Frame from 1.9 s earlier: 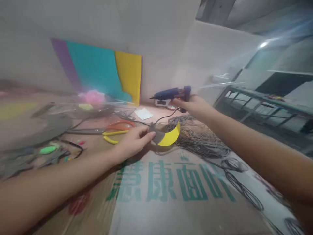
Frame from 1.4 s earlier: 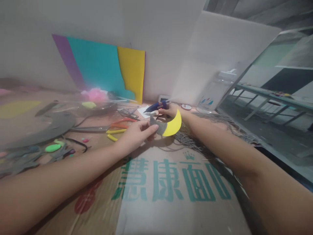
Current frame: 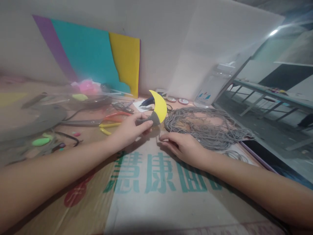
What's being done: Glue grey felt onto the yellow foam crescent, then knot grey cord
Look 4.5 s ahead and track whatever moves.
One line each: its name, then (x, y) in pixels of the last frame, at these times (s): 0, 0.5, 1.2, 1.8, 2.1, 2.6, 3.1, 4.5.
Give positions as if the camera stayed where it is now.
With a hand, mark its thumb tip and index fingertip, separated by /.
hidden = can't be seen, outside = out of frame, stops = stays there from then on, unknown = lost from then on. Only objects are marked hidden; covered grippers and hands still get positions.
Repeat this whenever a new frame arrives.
yellow and grey foam crescent: (159, 110) (168, 126) (170, 138) (172, 148) (174, 153) (174, 141) (168, 127) (168, 125)
bundle of grey cord: (202, 127) (203, 123) (199, 132) (199, 135) (201, 133) (206, 127) stops
left hand: (154, 122)/(146, 127) (159, 133)/(152, 134) (157, 138)/(155, 139) (156, 146)/(156, 146) (156, 149)/(156, 149) (157, 140)/(156, 140) (154, 130)/(151, 131) (155, 119)/(151, 124)
right hand: (163, 144)/(161, 143) (173, 130)/(170, 131) (180, 117)/(179, 119) (179, 123)/(180, 125) (174, 125)/(176, 126) (170, 131)/(165, 125) (181, 117)/(175, 121) (169, 128)/(173, 135)

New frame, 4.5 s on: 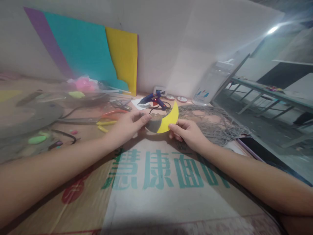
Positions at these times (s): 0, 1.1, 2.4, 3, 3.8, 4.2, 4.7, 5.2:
yellow and grey foam crescent: (166, 123) (169, 132) (166, 121) (167, 125) stops
left hand: (153, 116)/(150, 121) (155, 124)/(152, 129) (153, 120)/(148, 125) (160, 136)/(154, 129) (160, 137)/(151, 136) (158, 133)/(150, 138) (157, 127)/(152, 134) (158, 132)/(151, 136)
right hand: (167, 126)/(171, 133) (169, 131)/(164, 120) (176, 120)/(173, 123) (168, 127)/(169, 133) (163, 133)/(166, 142) stops

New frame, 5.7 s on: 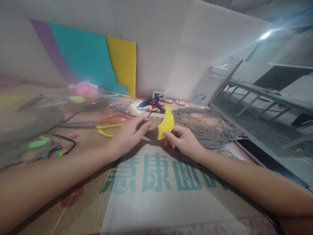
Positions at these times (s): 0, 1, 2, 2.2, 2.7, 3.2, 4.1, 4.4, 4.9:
yellow and grey foam crescent: (164, 126) (167, 127) (166, 127) (165, 127) (167, 131) (166, 132) (169, 136) (169, 136) (170, 140)
left hand: (152, 123)/(152, 125) (153, 126)/(149, 130) (154, 127)/(150, 131) (154, 128)/(153, 123) (158, 138)/(153, 134) (156, 136)/(152, 137) (151, 125)/(152, 130) (151, 126)/(152, 130) (151, 129)/(152, 132)
right hand: (163, 134)/(166, 143) (168, 126)/(170, 131) (166, 127)/(168, 136) (164, 128)/(167, 133) (161, 136)/(163, 138) (160, 138)/(163, 139) (176, 119)/(165, 120) (171, 137)/(169, 131) (169, 125)/(173, 135)

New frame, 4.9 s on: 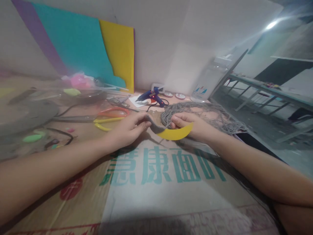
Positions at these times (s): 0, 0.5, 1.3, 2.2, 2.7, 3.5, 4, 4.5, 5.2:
yellow and grey foam crescent: (170, 133) (170, 133) (167, 124) (159, 132) (153, 129) (155, 133) (156, 133) (155, 138) (154, 139)
left hand: (151, 122)/(152, 126) (151, 122)/(152, 125) (145, 117)/(150, 117) (154, 123)/(151, 129) (150, 116)/(144, 125) (155, 122)/(149, 131) (156, 129)/(150, 133) (157, 132)/(150, 137) (154, 125)/(151, 130)
right hand: (169, 118)/(173, 129) (171, 120)/(173, 126) (177, 106)/(170, 115) (164, 125)/(167, 132) (176, 126)/(177, 129) (161, 127)/(165, 138) (163, 126)/(164, 132) (161, 126)/(166, 135) (165, 122)/(164, 135)

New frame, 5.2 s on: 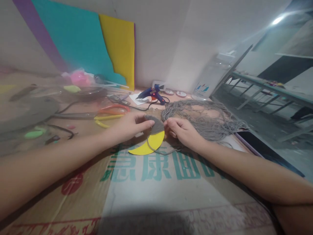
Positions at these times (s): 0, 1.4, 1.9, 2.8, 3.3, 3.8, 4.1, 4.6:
yellow and grey foam crescent: (155, 137) (152, 139) (153, 135) (143, 120) (142, 117) (141, 114) (150, 125) (153, 126)
bundle of grey cord: (201, 119) (201, 119) (201, 119) (200, 118) (196, 122) (197, 121) (191, 122) (195, 116)
left hand: (155, 123)/(151, 127) (157, 127)/(152, 131) (159, 127)/(150, 133) (143, 104)/(144, 105) unknown
right hand: (165, 119)/(164, 133) (161, 129)/(161, 129) (160, 128)/(161, 130) (166, 136)/(163, 138) (202, 123)/(192, 122) (208, 105)/(199, 107) (187, 123)/(184, 124) (170, 105)/(171, 101)

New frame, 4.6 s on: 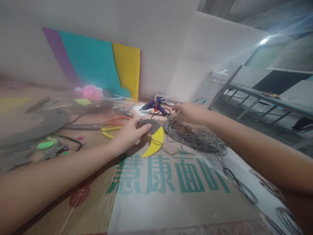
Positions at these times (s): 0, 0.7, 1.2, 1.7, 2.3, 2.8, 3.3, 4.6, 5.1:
blue hot glue gun: (154, 105) (153, 101) (188, 107) (183, 139) (179, 142) stops
right hand: (171, 116)/(172, 113) (157, 108)/(156, 105) (179, 114)/(177, 114) (175, 146)/(180, 144) (173, 147)/(179, 145) stops

